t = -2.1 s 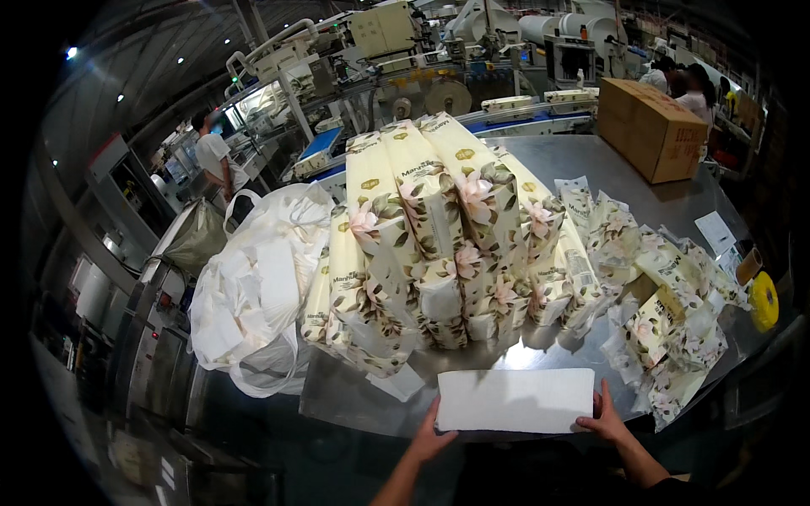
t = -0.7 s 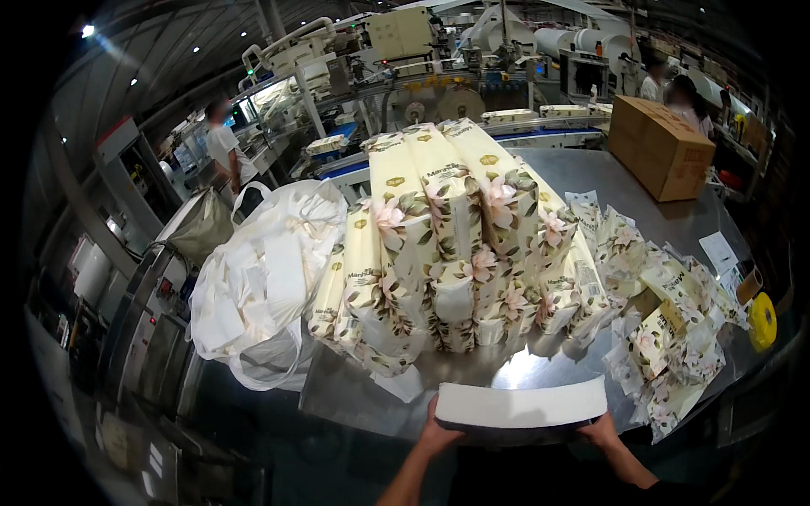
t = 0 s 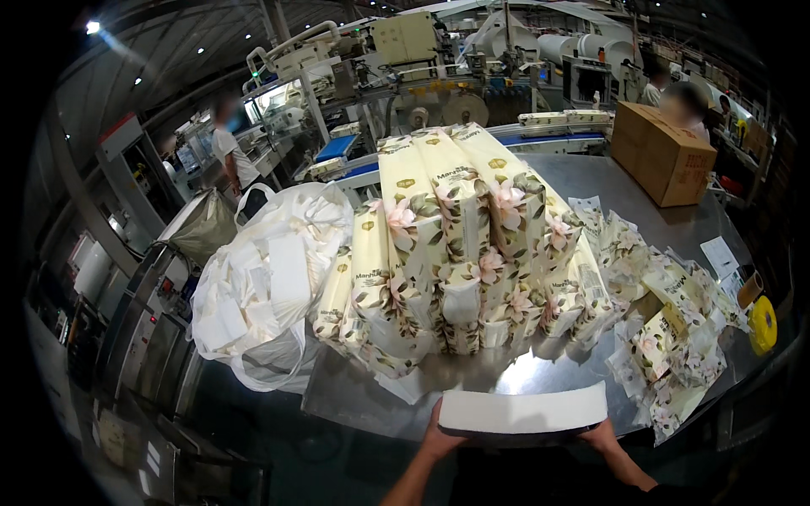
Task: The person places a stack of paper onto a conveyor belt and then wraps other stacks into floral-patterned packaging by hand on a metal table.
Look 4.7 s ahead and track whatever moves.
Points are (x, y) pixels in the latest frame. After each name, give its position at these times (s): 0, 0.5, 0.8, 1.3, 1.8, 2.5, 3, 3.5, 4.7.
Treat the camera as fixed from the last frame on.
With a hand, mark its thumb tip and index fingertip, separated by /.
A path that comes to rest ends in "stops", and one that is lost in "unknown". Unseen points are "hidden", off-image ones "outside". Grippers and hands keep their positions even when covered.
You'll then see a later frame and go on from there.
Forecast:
long white tissue stack: (523, 414) (524, 414) (526, 415) (521, 416) (523, 413) (524, 414) (525, 415) (524, 416) (507, 418)
left hand: (477, 432)/(454, 396) (477, 435)/(450, 396) (479, 435)/(453, 395) (473, 437)/(444, 396) (476, 434)/(447, 392) (476, 438)/(448, 395) (475, 439)/(447, 397) (476, 439)/(445, 397) (457, 410)/(443, 387)
right hand: (572, 433)/(580, 407) (569, 434)/(578, 409) (572, 436)/(581, 409) (565, 439)/(577, 409) (567, 436)/(576, 407) (567, 437)/(576, 408) (569, 439)/(576, 410) (568, 438)/(576, 410) (556, 414)/(561, 402)

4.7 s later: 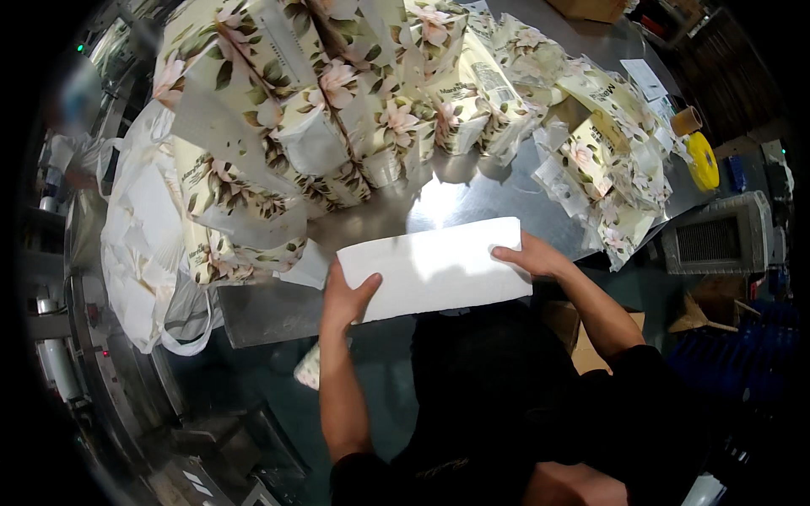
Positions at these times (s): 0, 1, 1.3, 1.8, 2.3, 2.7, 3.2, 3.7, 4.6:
long white tissue stack: (437, 268) (439, 266) (430, 250) (434, 247) (445, 257) (462, 244) (456, 248) (480, 237) (525, 204)
empty floral wrapper: hidden hidden (607, 100) (607, 100) (607, 100) (607, 100) (608, 105) (610, 103) (638, 100)
open floral tissue pack: (590, 154) (590, 154) (590, 154) (590, 154) (590, 154) (590, 154) (592, 161) (601, 156) (602, 170)
left hand: (376, 277)/(350, 254) (387, 274)/(353, 249) (372, 243)/(348, 220) (372, 222)/(354, 192) (404, 228)/(380, 203) (439, 209)/(404, 186) (429, 211)/(399, 183) (449, 192)/(425, 159) (595, 149)/(594, 125)
right hand: (493, 251)/(494, 232) (497, 268)/(488, 239) (495, 269)/(493, 238) (490, 274)/(492, 253) (598, 254)/(579, 240) (618, 98)/(613, 96) (611, 132)/(600, 120) (622, 132)/(615, 122) (619, 154)/(611, 134)

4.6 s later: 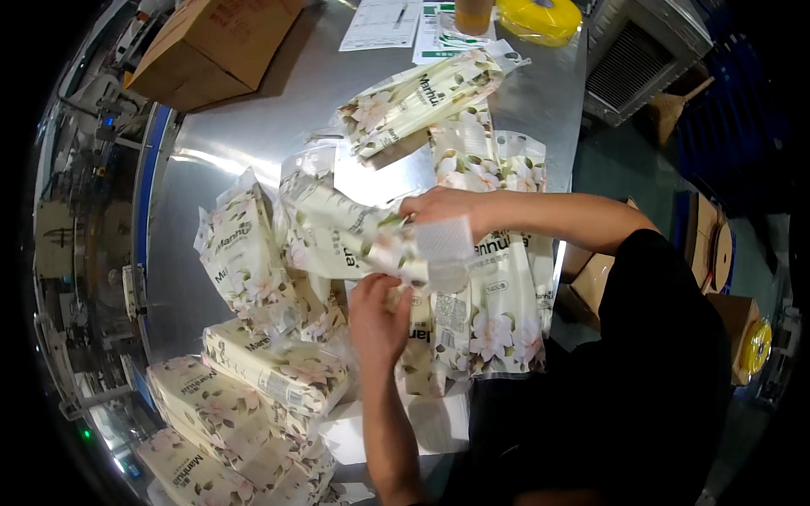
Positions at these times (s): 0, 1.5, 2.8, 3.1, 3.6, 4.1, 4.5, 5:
empty floral wrapper: (354, 238) (223, 178) stops
open floral tissue pack: (424, 323) (412, 332) stops
crumpled white tissue wad: hidden (383, 271) (389, 139) (374, 146) (374, 188) stops
loose white tissue sheets: hidden hidden (399, 235) (399, 235) (408, 260) (364, 145) stops
left hand: (398, 301)/(372, 269) (396, 295)/(397, 289) (401, 296)/(386, 285) (395, 295)/(389, 284) (395, 292)/(380, 282) (390, 299)/(389, 289) (399, 309)/(369, 292) (454, 346)/(404, 320)
right hand: (430, 254)/(400, 239) (413, 288)/(383, 256) (387, 170)/(396, 148) (383, 165)/(377, 124) (434, 278)/(414, 279) (390, 121)/(369, 103) (422, 279)/(414, 276) (425, 281)/(407, 278)

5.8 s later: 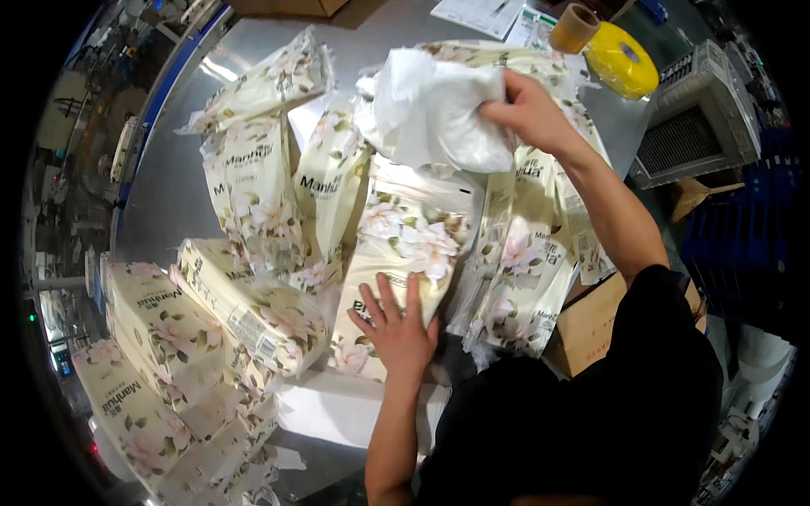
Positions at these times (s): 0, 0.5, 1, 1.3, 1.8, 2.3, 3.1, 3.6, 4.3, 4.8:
long white tissue stack: (359, 410) (359, 410) (359, 410) (359, 410) (359, 410) (359, 410) (359, 410) (359, 404) (360, 398) (374, 402)
open floral tissue pack: (399, 272) (389, 243) (383, 270) stops
small folded white tissue stack: (458, 120) (420, 344) (418, 371) (418, 373) (433, 352) (448, 354) (465, 410) (460, 379) (459, 388) (461, 393)
left hand: (434, 319)/(413, 276) (390, 326)/(397, 299) (400, 361)/(373, 335) (412, 377)/(386, 351) (437, 374)/(410, 350) (433, 398)/(401, 379) (428, 414)/(417, 383) (433, 400)/(425, 377) (435, 415)/(439, 406) (457, 422)/(451, 398)
right hand: (477, 127)/(467, 108) (465, 309)/(424, 277) (434, 350)/(410, 330) (429, 391)/(412, 346) (447, 372)/(429, 339) (459, 373)/(444, 341) (480, 407)/(465, 409) (459, 383)/(458, 380) (458, 388)/(453, 384) (462, 379)/(431, 353)

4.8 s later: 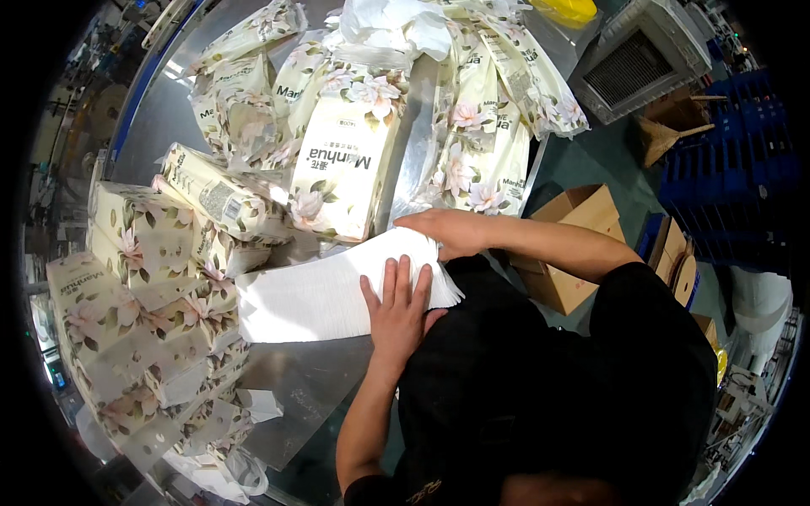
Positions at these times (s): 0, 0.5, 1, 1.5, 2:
long white tissue stack: (344, 293) (344, 291) (337, 296) (345, 286) (339, 336)
left hand: (440, 313)/(426, 267) (451, 299)/(452, 276) (367, 307)/(346, 288) (280, 317)/(274, 311) (316, 390)/(281, 386)
right hand: (437, 256)/(399, 222) (439, 260)/(401, 229) (449, 263)/(444, 235) (409, 274)/(412, 230) (409, 314)/(394, 249)

